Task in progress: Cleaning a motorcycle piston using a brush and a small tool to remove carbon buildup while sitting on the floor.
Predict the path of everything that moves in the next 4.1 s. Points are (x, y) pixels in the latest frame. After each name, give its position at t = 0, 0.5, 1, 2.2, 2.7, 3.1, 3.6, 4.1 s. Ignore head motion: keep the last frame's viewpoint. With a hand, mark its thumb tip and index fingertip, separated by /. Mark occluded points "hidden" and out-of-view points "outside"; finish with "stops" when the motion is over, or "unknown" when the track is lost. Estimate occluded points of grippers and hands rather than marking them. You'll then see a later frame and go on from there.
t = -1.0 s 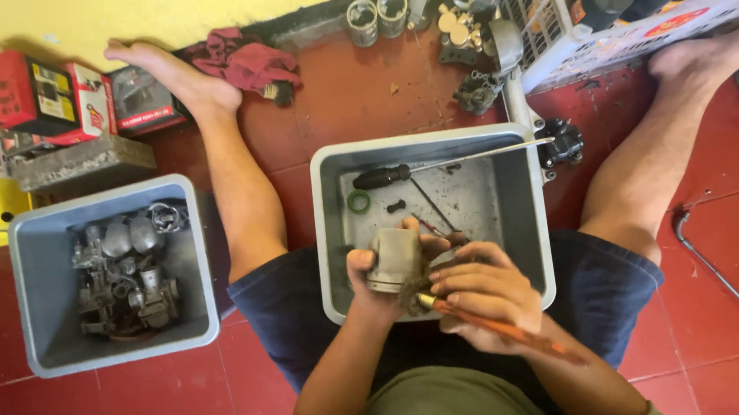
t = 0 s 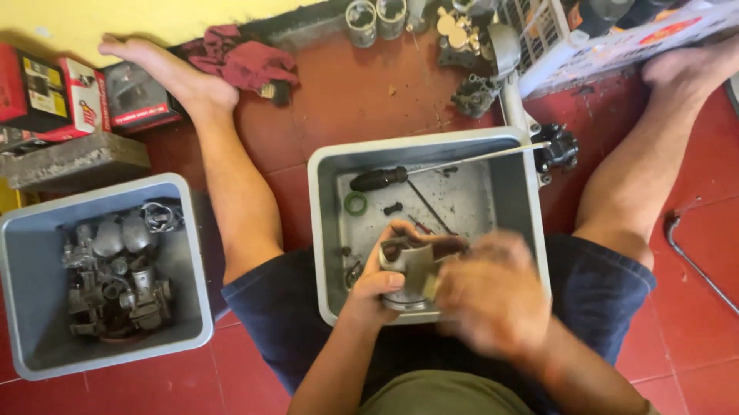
orange-handled brush: (483, 323) (500, 285) (478, 345) (487, 294) (458, 367) (487, 297) (477, 309) (456, 368)
left hand: (399, 280)/(412, 235) (380, 230)/(407, 236) (390, 249)/(408, 232) (399, 244)/(419, 221) (398, 246)/(414, 225) (358, 235)/(407, 238) (393, 237)/(407, 235) (376, 239)/(400, 235)
right hand: (442, 295)/(447, 290) (451, 289)/(446, 282) (434, 317)/(434, 309) (442, 298)/(437, 279) (430, 326)/(434, 319) (471, 257)/(460, 274) (445, 303)/(445, 295) (444, 340)/(427, 315)

